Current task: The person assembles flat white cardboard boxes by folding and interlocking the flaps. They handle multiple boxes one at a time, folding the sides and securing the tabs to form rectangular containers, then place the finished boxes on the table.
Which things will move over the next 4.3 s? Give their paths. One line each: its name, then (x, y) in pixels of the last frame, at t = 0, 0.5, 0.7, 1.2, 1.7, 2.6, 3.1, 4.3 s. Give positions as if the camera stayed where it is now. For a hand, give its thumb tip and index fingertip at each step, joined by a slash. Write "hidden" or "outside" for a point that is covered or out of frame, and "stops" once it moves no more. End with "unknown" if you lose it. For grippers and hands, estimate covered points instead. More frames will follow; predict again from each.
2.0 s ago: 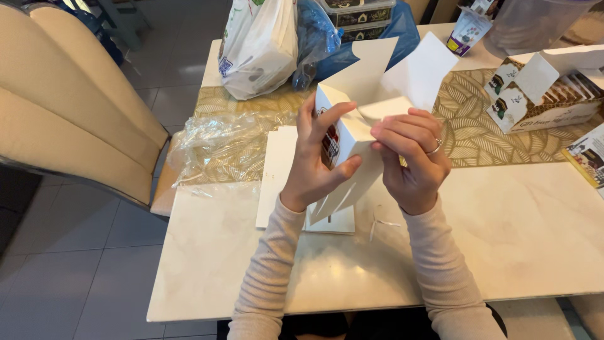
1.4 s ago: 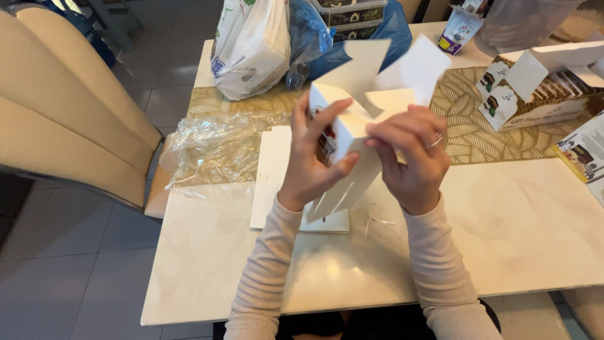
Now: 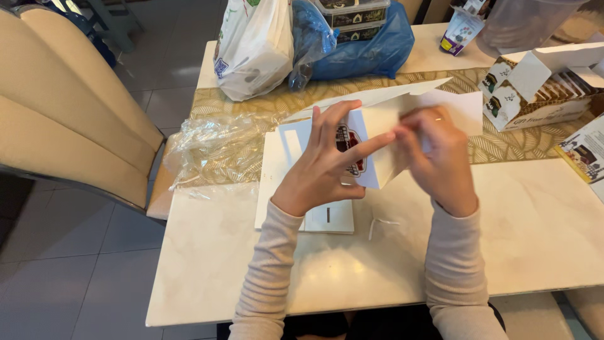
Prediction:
white printed cardboard box with handles: (363, 140) (359, 134) (358, 134) (367, 143) (368, 145) (347, 185) (366, 179) (350, 129)
left hand: (360, 192)/(388, 137) (357, 188)/(373, 137) (362, 189)/(381, 139) (326, 196)/(330, 132) (317, 130)/(316, 99) (290, 159)/(323, 139) (333, 231)/(345, 157) (351, 192)/(347, 132)
right hand: (395, 129)/(400, 127) (407, 138)/(420, 129) (402, 135)/(418, 124) (495, 107)/(488, 98) (448, 144)/(430, 89) (394, 168)/(406, 159) (405, 175)/(410, 151) (396, 138)/(405, 132)

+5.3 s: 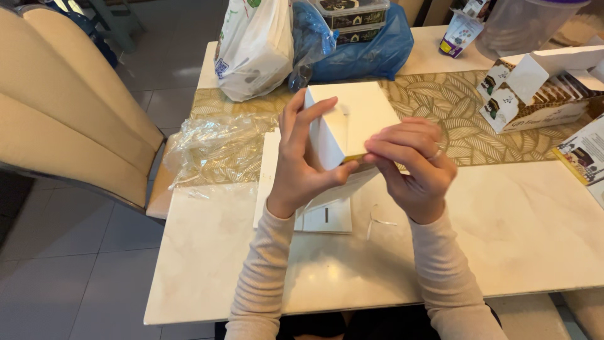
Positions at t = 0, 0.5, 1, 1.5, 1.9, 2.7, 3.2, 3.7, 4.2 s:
white printed cardboard box with handles: (344, 140) (351, 136) (348, 140) (352, 153) (355, 155) (359, 153) (356, 151) (348, 152) (355, 137)
left hand: (357, 168)/(328, 105) (366, 175)/(338, 116) (344, 180)/(328, 123) (350, 203)/(367, 145) (353, 205)/(367, 145) (359, 203)/(373, 145) (356, 200)/(371, 140) (364, 203)/(381, 141) (345, 191)/(344, 117)
right hand: (361, 152)/(372, 144) (372, 153)/(374, 157) (387, 142)/(398, 137) (384, 140)/(383, 132) (380, 141)/(383, 134) (381, 140)/(385, 134) (390, 135)/(391, 126) (388, 142)/(397, 137) (432, 150)/(434, 144)

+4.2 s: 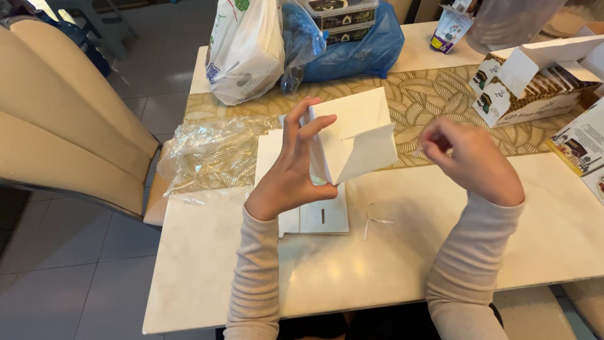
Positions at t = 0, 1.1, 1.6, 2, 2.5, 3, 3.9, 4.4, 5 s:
white printed cardboard box with handles: (344, 137) (332, 117) (335, 108) (338, 114) (350, 113) (350, 76) (392, 116) (433, 107) (421, 126)
left hand: (338, 191)/(331, 118) (343, 176)/(338, 125) (347, 179)/(344, 132) (347, 182)/(336, 129) (268, 108)/(307, 99) (299, 135)/(324, 119) (366, 159)/(369, 154) (372, 165)/(369, 149) (379, 177)/(377, 162)
right hand: (423, 146)/(425, 139) (376, 138)/(381, 135) (376, 122)/(392, 118) (367, 138)/(398, 88) (484, 139)/(441, 86) (414, 122)/(439, 68) (440, 102)/(444, 99) (467, 83)/(472, 92) (434, 122)/(435, 113)

